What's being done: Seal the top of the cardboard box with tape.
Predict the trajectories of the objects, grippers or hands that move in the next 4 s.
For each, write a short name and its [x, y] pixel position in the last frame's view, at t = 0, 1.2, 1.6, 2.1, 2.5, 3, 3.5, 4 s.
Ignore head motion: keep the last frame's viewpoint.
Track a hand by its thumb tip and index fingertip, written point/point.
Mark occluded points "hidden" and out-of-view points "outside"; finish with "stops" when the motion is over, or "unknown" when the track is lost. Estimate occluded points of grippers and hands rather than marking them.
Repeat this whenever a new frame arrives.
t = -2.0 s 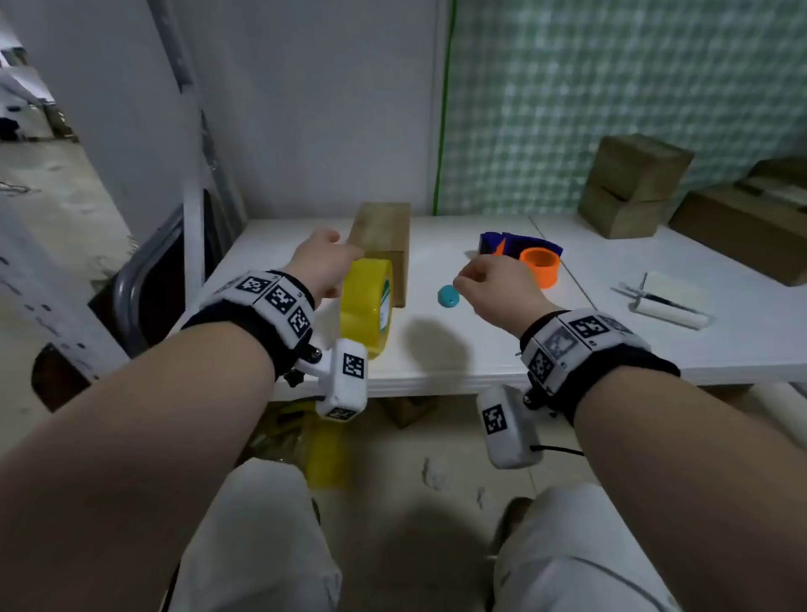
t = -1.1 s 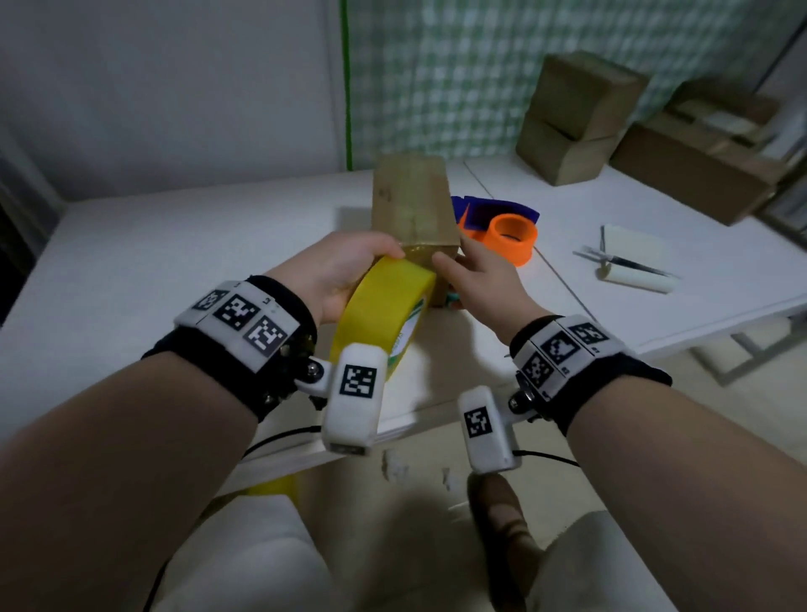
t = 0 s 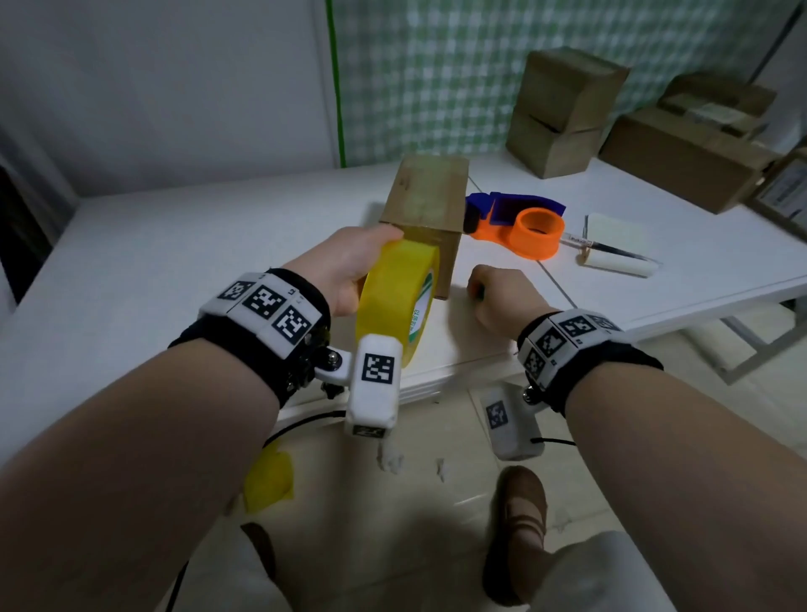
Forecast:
yellow tape roll: [398, 300] [361, 307] [373, 307] [374, 311] [374, 308] [370, 304] [375, 300] [385, 302]
small teal cutter: hidden [436, 207] [466, 192] [449, 229] [429, 219] [415, 235] [415, 238] [432, 240]
left hand: [407, 235]/[414, 249] [411, 250]/[420, 270] [413, 250]/[421, 277] [411, 250]/[419, 274] [411, 250]/[419, 276] [411, 247]/[424, 270] stops
right hand: [487, 300]/[472, 296] [422, 223]/[418, 208] [456, 195]/[447, 173] [453, 225]/[438, 230] [429, 215]/[424, 211] [416, 239]/[420, 237] [415, 239]/[414, 234] [432, 241]/[427, 233]

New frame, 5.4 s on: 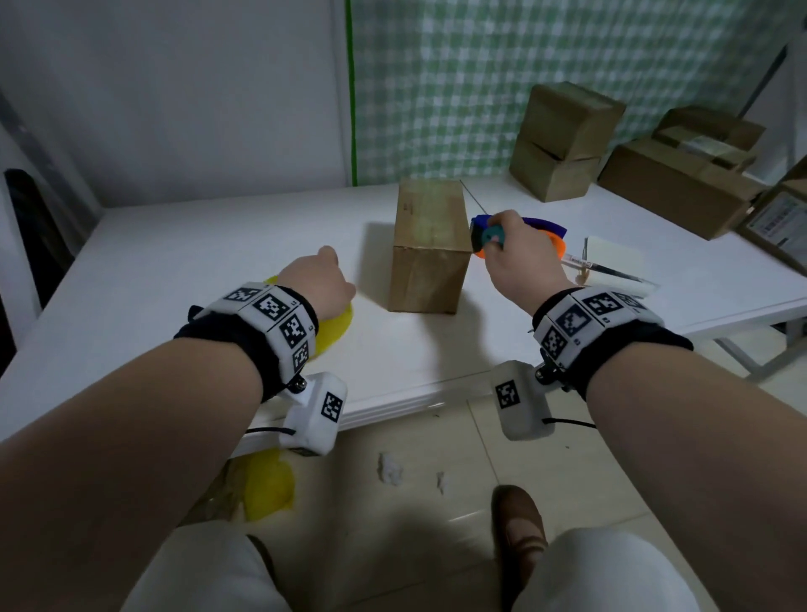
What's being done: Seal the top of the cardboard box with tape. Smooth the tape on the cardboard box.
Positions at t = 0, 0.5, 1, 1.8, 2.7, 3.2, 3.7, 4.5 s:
small cardboard box: [430, 246] [430, 246] [424, 263] [429, 266] [438, 268] [430, 267] [423, 265] [400, 180]
small teal cutter: [492, 236] [470, 296] [475, 328] stops
left hand: [348, 283]/[330, 265] [391, 278]/[379, 232] [437, 254]/[412, 230] [463, 277]/[408, 240] [477, 268]/[423, 257] [458, 296]/[424, 243] [425, 297]/[417, 236] [377, 172]/[374, 173]
right hand: [494, 235]/[492, 219] [470, 293]/[467, 281] [441, 244]/[449, 222] [464, 234]/[445, 226] [470, 232]/[447, 228] [457, 245]/[446, 229] [438, 251]/[445, 224] [415, 183]/[426, 169]

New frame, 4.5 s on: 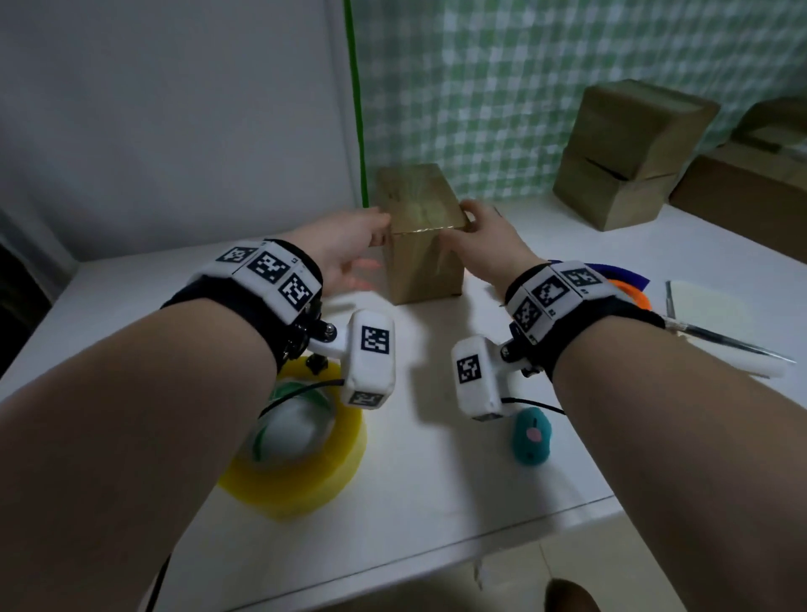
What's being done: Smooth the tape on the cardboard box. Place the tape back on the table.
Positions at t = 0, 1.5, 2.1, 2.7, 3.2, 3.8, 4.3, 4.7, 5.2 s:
yellow tape roll: [293, 437] [320, 423] [477, 440] [491, 468] [509, 466] [489, 459] [499, 470] [497, 455] [495, 461]
small cardboard box: [420, 233] [447, 230] stops
left hand: [390, 220]/[387, 217] [306, 381]/[330, 333] [387, 355]/[429, 306] [447, 340]/[447, 339] [429, 296]/[442, 321] [453, 327]/[450, 325] [451, 277]/[457, 289] [460, 328]/[460, 307] [467, 335]/[472, 310]
right hand: [440, 229]/[455, 206] [391, 324]/[398, 348] [460, 374]/[461, 302] [465, 391]/[471, 317] [478, 359]/[477, 309] [465, 367]/[465, 319] [473, 365]/[475, 318] [480, 341]/[477, 327] [488, 331]/[483, 328]

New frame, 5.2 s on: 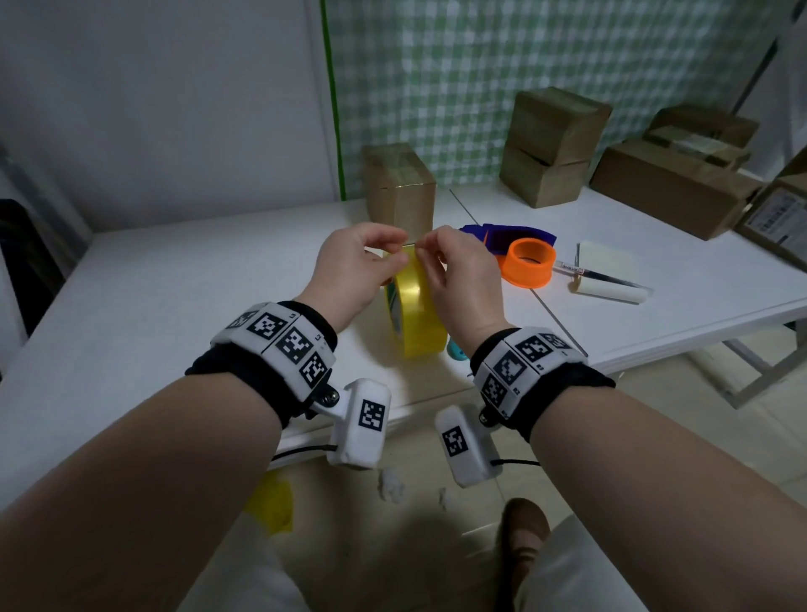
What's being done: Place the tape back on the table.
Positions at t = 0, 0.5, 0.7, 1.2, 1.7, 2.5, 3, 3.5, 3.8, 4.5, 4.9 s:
left hand: [408, 252]/[412, 236] [414, 251]/[419, 248] [412, 247]/[417, 249] [415, 248]/[415, 245] [410, 249]/[414, 236] [404, 254]/[406, 257] [406, 253]/[407, 257] [411, 242]/[413, 253] [400, 250]/[404, 255] [416, 247]/[409, 258] [412, 242]/[395, 252]
right hand: [422, 250]/[421, 250] [422, 245]/[420, 249] [420, 247]/[417, 238] [428, 248]/[420, 234] [435, 249]/[442, 237] [424, 251]/[416, 241] [423, 252]/[414, 247] [432, 257]/[425, 247] [420, 261]/[412, 246] [415, 246]/[413, 248] [413, 250]/[429, 253]

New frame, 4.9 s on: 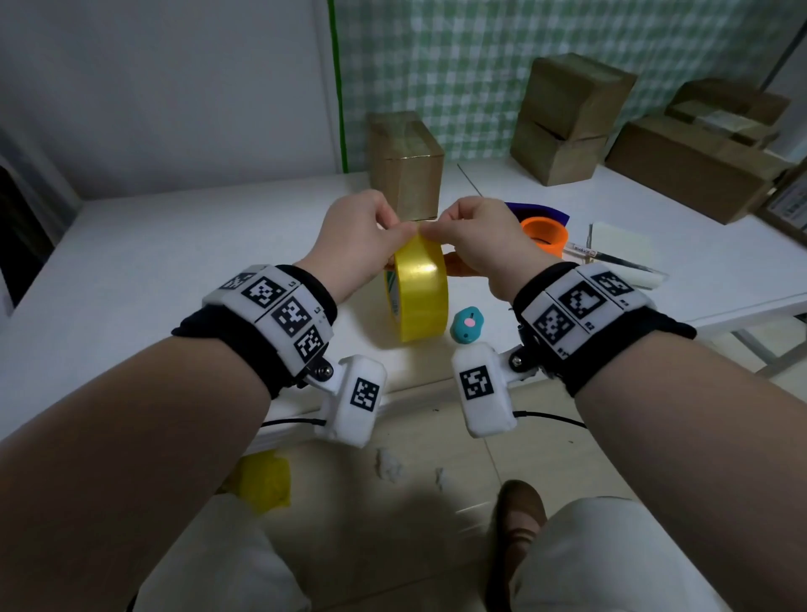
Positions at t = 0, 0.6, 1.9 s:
left hand: [417, 217]/[398, 227] [422, 244]/[419, 257] [400, 307]/[388, 246]
right hand: [418, 226]/[435, 229] [441, 228]/[436, 238] [424, 266]/[426, 270]

